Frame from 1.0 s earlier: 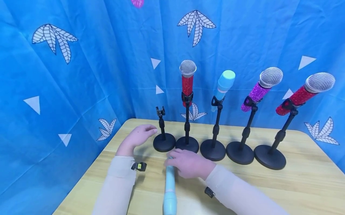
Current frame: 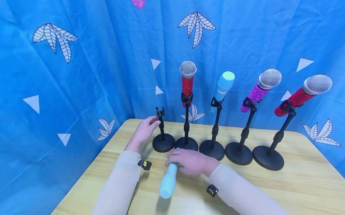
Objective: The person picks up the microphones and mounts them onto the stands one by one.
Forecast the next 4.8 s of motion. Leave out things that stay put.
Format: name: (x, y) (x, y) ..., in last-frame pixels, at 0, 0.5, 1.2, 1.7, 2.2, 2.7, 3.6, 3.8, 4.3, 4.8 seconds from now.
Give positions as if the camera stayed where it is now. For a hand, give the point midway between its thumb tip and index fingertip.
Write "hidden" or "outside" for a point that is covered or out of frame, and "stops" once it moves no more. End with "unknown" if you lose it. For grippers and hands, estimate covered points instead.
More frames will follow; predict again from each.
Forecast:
light blue microphone: (170, 176) (170, 157) (171, 119) (166, 106) (165, 111) (164, 109) (165, 116) stops
black microphone stand: (162, 127) (161, 129) (162, 141) (168, 147) stops
left hand: (156, 119) (159, 122) (159, 136) (164, 145) stops
right hand: (170, 167) (169, 156) (167, 126) (161, 114) (160, 122) (160, 123) (157, 127) (158, 127) (162, 127) (169, 155)

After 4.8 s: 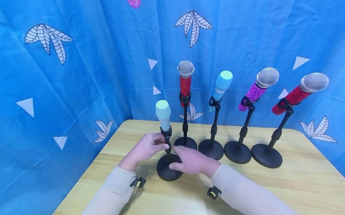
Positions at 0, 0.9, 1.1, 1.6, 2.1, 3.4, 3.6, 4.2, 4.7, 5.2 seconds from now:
right hand: (168, 156) (171, 170) (171, 169) (172, 170) (172, 170) (171, 169) (171, 170) (172, 169) (163, 150) (163, 148)

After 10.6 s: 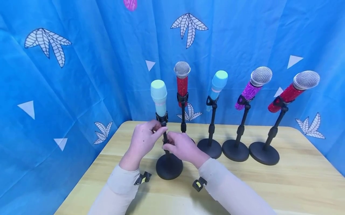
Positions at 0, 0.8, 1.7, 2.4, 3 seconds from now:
light blue microphone: (160, 100) (159, 100) (156, 100) (148, 92) (150, 88)
black microphone stand: (165, 142) (166, 144) (164, 144) (156, 133) (157, 127)
left hand: (162, 129) (161, 131) (165, 177) (156, 164) (156, 156)
right hand: (162, 146) (163, 151) (170, 174) (160, 160) (160, 152)

